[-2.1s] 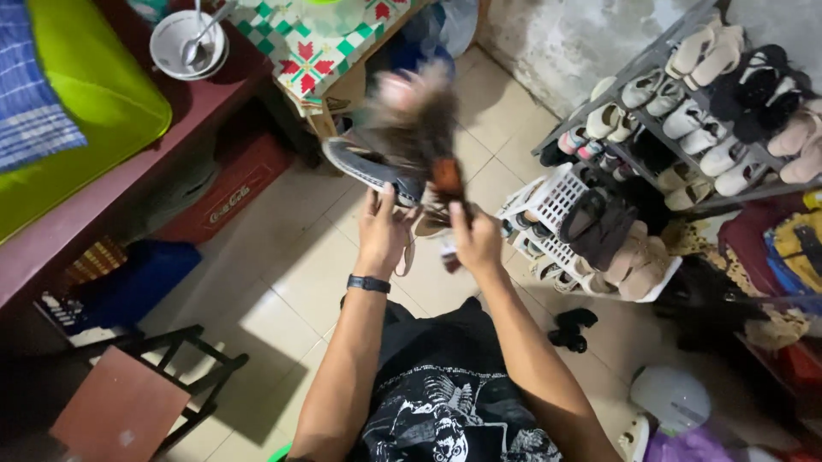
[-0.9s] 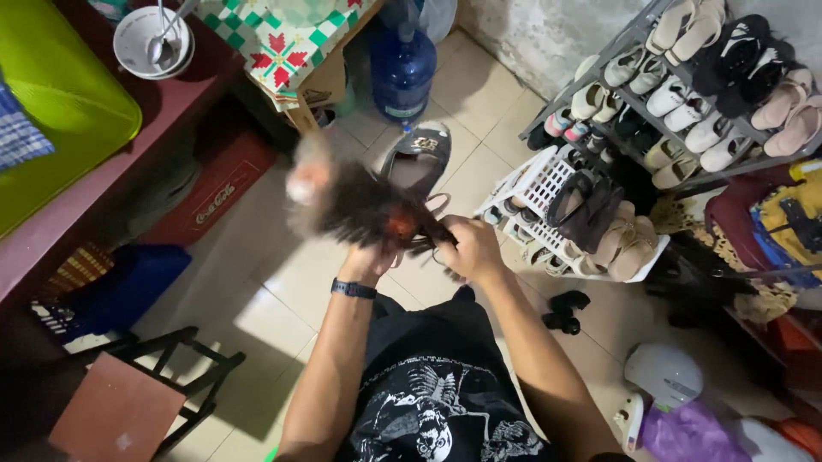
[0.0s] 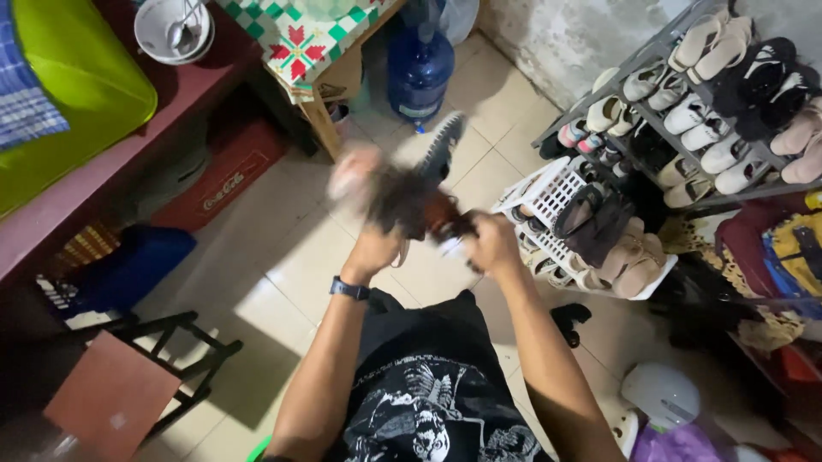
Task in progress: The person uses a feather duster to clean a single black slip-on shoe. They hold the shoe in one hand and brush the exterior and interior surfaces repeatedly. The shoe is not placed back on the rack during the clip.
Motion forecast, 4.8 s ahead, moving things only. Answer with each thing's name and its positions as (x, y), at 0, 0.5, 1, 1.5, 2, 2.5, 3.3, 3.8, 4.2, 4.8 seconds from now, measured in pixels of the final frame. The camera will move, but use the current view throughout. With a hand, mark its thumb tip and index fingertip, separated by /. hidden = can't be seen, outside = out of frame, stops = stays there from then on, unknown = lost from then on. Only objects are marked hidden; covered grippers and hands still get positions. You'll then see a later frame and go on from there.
black slip-on shoe: (433, 164) (436, 179) (430, 185) (434, 170) (440, 180) (442, 188) (430, 212) (407, 204) (415, 203) (422, 213)
feather duster: (408, 203) (475, 115) (472, 131) (392, 193) (450, 155) (480, 110) (439, 75) (413, 100) (400, 99) (381, 118)
left hand: (410, 209)/(409, 179) (420, 212)/(414, 180) (412, 206)/(411, 183) (411, 213)/(413, 194) (423, 207)/(419, 179) (423, 210)/(422, 184) (404, 201)/(427, 190) (392, 194)/(395, 201) (402, 190)/(400, 190) (415, 192)/(412, 185)
right hand: (463, 216)/(470, 217) (490, 178)/(492, 189) (485, 190)/(489, 202) (440, 223)/(449, 226) (476, 198)/(478, 209) (495, 159)/(501, 173) (451, 142)/(445, 152) (454, 167)/(467, 172) (435, 166)/(445, 178) (425, 169)/(431, 174)

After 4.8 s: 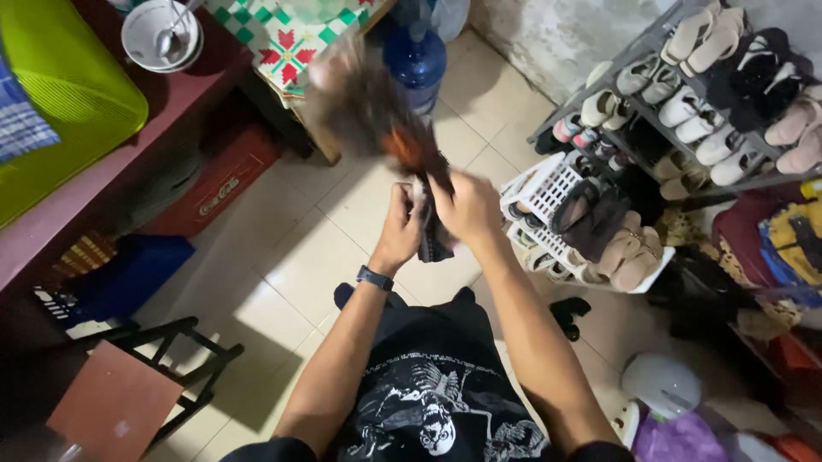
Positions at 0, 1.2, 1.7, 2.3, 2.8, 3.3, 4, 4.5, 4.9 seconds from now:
black slip-on shoe: (429, 221) (390, 154) (381, 178) (395, 197) (426, 203) (431, 218) (407, 214) (403, 199) (377, 170)
feather duster: (388, 128) (461, 181) (468, 184) (440, 191) (451, 109) (472, 101) (426, 137) (432, 150) (455, 189)
left hand: (421, 201)/(419, 194) (379, 160)/(370, 151) (355, 174)/(385, 172) (383, 191)/(389, 174) (424, 206)/(411, 176) (412, 206)/(430, 212) (381, 193)/(407, 193) (374, 188)/(397, 180) (349, 174)/(373, 162)
right hand: (432, 178)/(438, 183) (480, 226)/(480, 232) (495, 218)/(507, 228) (473, 224)/(481, 230) (474, 163)/(478, 179) (498, 165)/(502, 171) (487, 192)/(493, 189) (466, 207)/(471, 212) (481, 240)/(485, 248)

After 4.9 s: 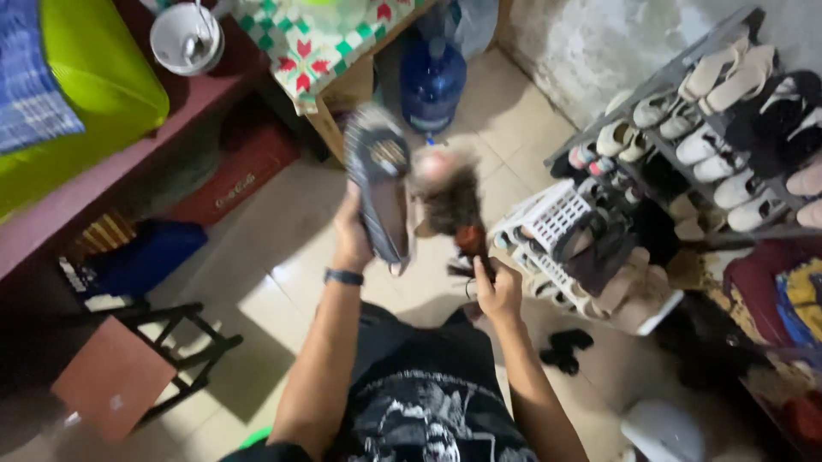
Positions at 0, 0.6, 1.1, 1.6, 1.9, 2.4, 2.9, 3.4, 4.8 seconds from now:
black slip-on shoe: (379, 184) (408, 177) (456, 191) (447, 176) (423, 165) (413, 160) (397, 177) (400, 206) (405, 230)
feather duster: (456, 208) (495, 206) (496, 170) (489, 148) (483, 171) (518, 172) (440, 220) (501, 212) (455, 175)
left hand: (351, 186)/(377, 175) (381, 171)/(425, 165) (431, 169)/(468, 170) (420, 158)/(447, 155) (402, 153)/(403, 134) (406, 166)/(383, 138) (411, 203)/(386, 163) (401, 224)/(386, 194) (405, 239)/(389, 210)
right hand: (477, 260)/(481, 269) (506, 250)/(510, 252) (497, 241)/(493, 240) (503, 222)/(509, 228) (498, 224)/(505, 230) (520, 231)/(517, 240) (485, 256)/(483, 258) (502, 260)/(498, 278) (473, 240)/(479, 252)

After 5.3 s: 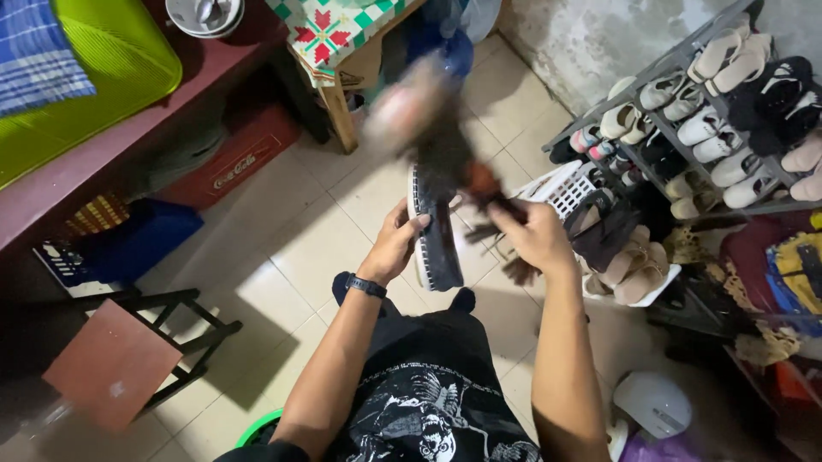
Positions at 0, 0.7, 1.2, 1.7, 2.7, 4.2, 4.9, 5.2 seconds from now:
black slip-on shoe: (433, 225) (420, 226) (419, 241) (390, 218) (328, 168) (405, 144) (404, 167) (372, 152)
feather duster: (447, 151) (489, 126) (410, 160) (411, 181) (451, 190) (528, 155) (438, 138) (397, 182)
left hand: (427, 219)/(431, 197) (403, 212)/(428, 223) (414, 218)/(429, 227) (419, 206)/(408, 176) (347, 180)/(309, 160) (434, 170)/(397, 141) (428, 197)/(400, 159) (388, 181)/(381, 155)
right hand: (495, 206)/(499, 211) (510, 182)/(513, 193) (467, 198)/(473, 207) (462, 229)/(467, 236) (478, 231)/(477, 230) (522, 207)/(514, 224) (467, 201)/(465, 208) (442, 232)/(447, 230)

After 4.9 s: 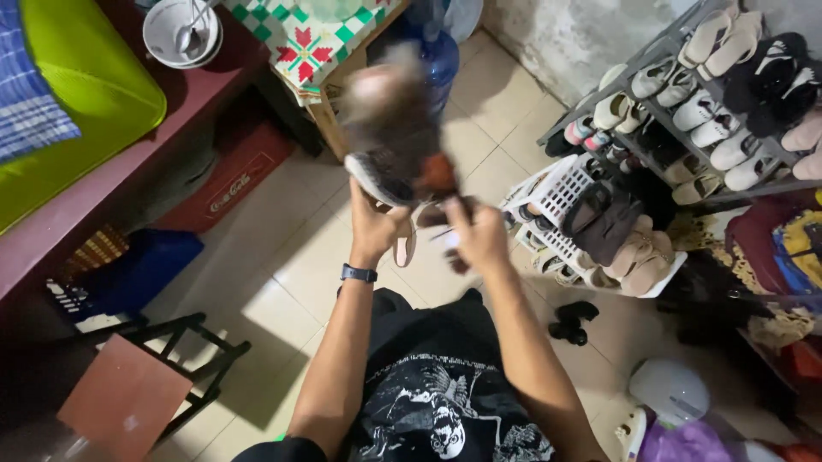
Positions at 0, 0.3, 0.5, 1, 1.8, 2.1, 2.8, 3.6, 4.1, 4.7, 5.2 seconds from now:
black slip-on shoe: (383, 177) (349, 166) (336, 171) (371, 162) (411, 169) (414, 173) (421, 177) (429, 182) (408, 176) (429, 163) (425, 167)
feather duster: (414, 144) (378, 193) (442, 168) (492, 165) (437, 182) (496, 144) (452, 186) (491, 185) (475, 167) (409, 200) (401, 211)
left hand: (411, 204)/(378, 169) (369, 192)/(358, 167) (373, 186)/(353, 168) (401, 180)/(366, 159) (407, 174)/(416, 171) (407, 173)/(414, 169) (433, 180)/(447, 171) (406, 173)/(444, 178) (389, 185)/(433, 184) (399, 201)/(428, 200) (404, 203)/(429, 203)
right hand: (451, 204)/(450, 211) (430, 237)/(435, 235) (461, 220)/(466, 225) (497, 206)/(502, 224) (487, 223)/(489, 229) (514, 212)/(511, 219) (503, 231)/(506, 235) (513, 228)/(517, 236) (492, 221)/(495, 231) (472, 232)/(480, 230) (468, 237)/(476, 235)

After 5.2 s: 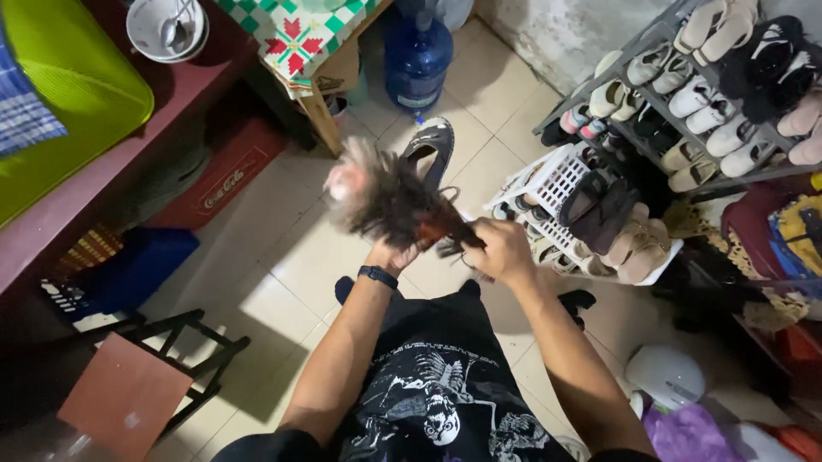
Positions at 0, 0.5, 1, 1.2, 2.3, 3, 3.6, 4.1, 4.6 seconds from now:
black slip-on shoe: (425, 164) (444, 167) (432, 212) (470, 201) (455, 204) (422, 213) (432, 221) (439, 215) (451, 204)
feather duster: (401, 209) (425, 213) (468, 172) (535, 113) (529, 121) (446, 161) (450, 157) (456, 143) (489, 102)
left hand: (403, 201)/(428, 201) (405, 203)/(439, 206) (415, 193)/(440, 206) (438, 210)/(458, 220) (452, 210)/(438, 195) (429, 174)/(411, 159) (441, 181)/(428, 167) (446, 176)/(434, 165) (455, 194)/(443, 179)
right hand: (467, 237)/(476, 235) (487, 234)/(490, 228) (511, 214)/(513, 211) (538, 177)/(532, 185) (482, 188)/(490, 176) (474, 238)/(479, 208) (466, 231)/(470, 202) (466, 224)/(474, 196) (495, 195)/(500, 173)

